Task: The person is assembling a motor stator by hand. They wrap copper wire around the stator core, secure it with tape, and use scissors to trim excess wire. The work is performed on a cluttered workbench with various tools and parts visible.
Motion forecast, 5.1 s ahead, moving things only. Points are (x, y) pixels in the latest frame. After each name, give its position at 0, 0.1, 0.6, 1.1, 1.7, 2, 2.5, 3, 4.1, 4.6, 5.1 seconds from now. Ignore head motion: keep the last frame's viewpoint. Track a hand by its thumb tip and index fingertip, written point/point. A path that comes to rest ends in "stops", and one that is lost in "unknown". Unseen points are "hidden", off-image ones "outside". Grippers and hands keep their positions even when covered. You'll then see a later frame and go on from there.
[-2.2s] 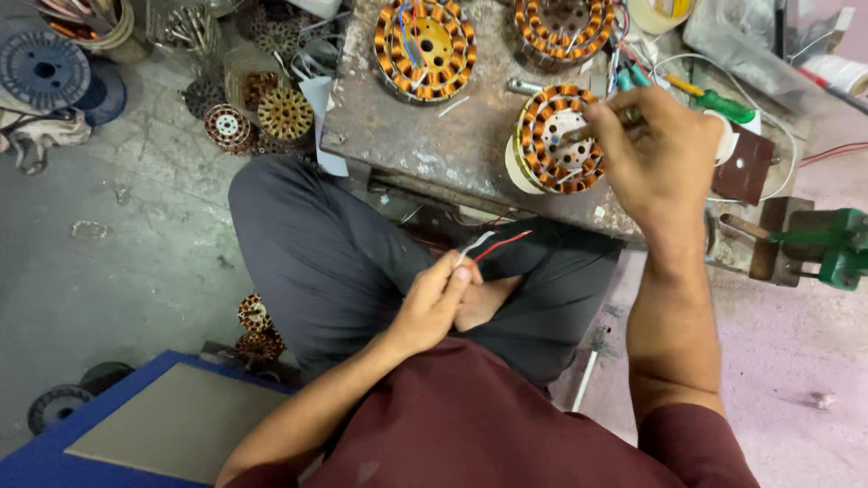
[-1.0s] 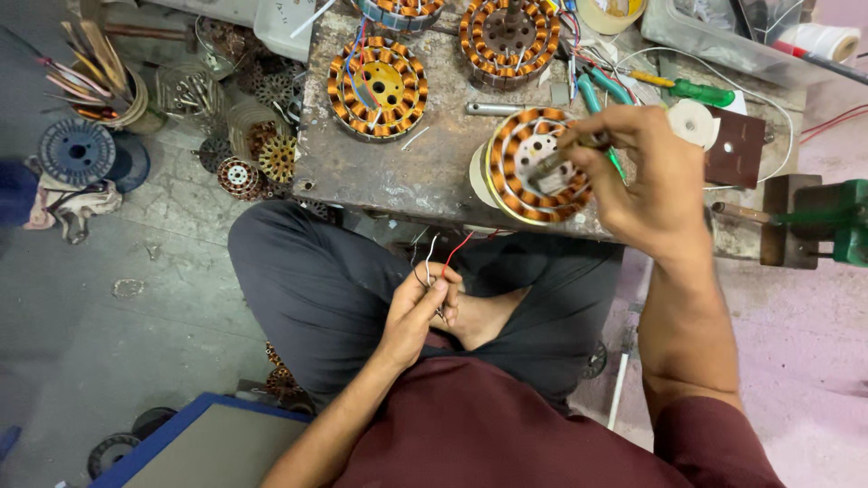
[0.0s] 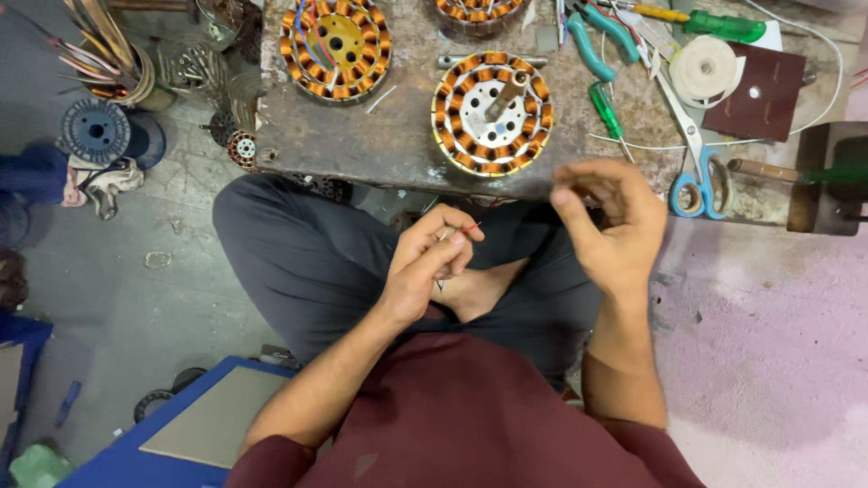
copper-wound stator with white hub and steel shaft: (492, 114) (492, 114) (494, 93) (484, 116) stops
short cable with red, white and black wires: (448, 241) (458, 241) (474, 255) (459, 239) (484, 250) (490, 255) (479, 228) (479, 176) (490, 157) stops
left hand: (458, 241)/(473, 238) (472, 244)/(480, 242) (486, 257)/(497, 261) (467, 236)/(476, 244) (503, 247)/(501, 253) (509, 250)/(509, 239) (505, 201)/(505, 187) (488, 163)/(487, 150) (513, 153)/(508, 138) (508, 157)/(502, 144) (510, 159)/(504, 146)
right hand: (562, 187)/(580, 164) (565, 179)/(586, 153) (508, 62)/(519, 38) (535, 84)/(555, 55) (512, 241)/(516, 234) (522, 243)/(529, 238) (506, 181)/(597, 64) (487, 181)/(573, 114) (526, 130)/(535, 121) (526, 135)/(535, 125) (519, 133)/(527, 124)

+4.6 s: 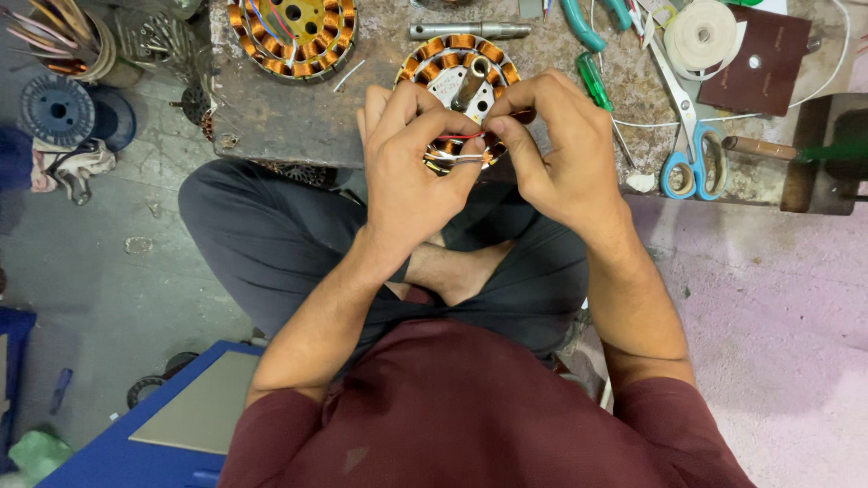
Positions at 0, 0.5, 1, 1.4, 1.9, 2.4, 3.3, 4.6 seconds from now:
short cable with red, white and black wires: (457, 148) (455, 151) (446, 150) (437, 158) (437, 164) (433, 163) (430, 165) (437, 166)
left hand: (480, 146)/(472, 132) (481, 148)/(473, 134) (472, 145)/(464, 130) (462, 140)/(453, 127) (458, 143)/(449, 129) (455, 143)/(445, 129) (451, 140)/(441, 127) (463, 139)/(451, 125)
right hand: (498, 121)/(507, 111) (490, 119)/(498, 110) (486, 120)/(493, 108) (492, 147)/(477, 134) (496, 145)/(478, 133) (467, 112)/(472, 98) (483, 144)/(484, 134) (486, 129)/(492, 122)

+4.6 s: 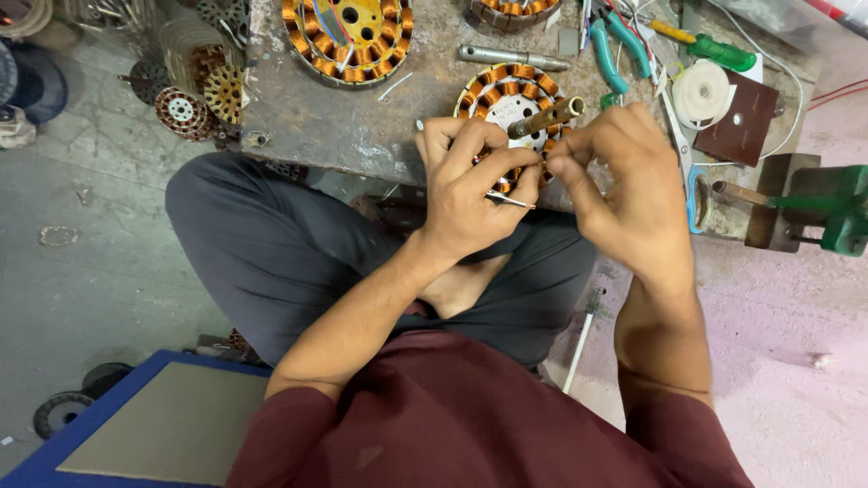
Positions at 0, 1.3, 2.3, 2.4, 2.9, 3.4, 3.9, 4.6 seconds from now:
blue-handled scissors: (685, 155) (685, 155) (680, 159) (678, 162) (686, 181) (574, 303) (567, 273) (658, 228)
left hand: (535, 172)/(531, 159) (532, 168)/(531, 156) (543, 173)/(540, 163) (545, 172)/(542, 165) (547, 174)/(550, 167) (547, 176)/(548, 171) (544, 177)/(549, 169) (548, 186)/(547, 152)
right hand: (556, 165)/(567, 160) (552, 168)/(558, 162) (668, 212)/(685, 201) (668, 214)/(683, 204) (677, 230)/(695, 225) (621, 367)/(558, 354) (619, 315)/(561, 328) (638, 275)/(635, 255)

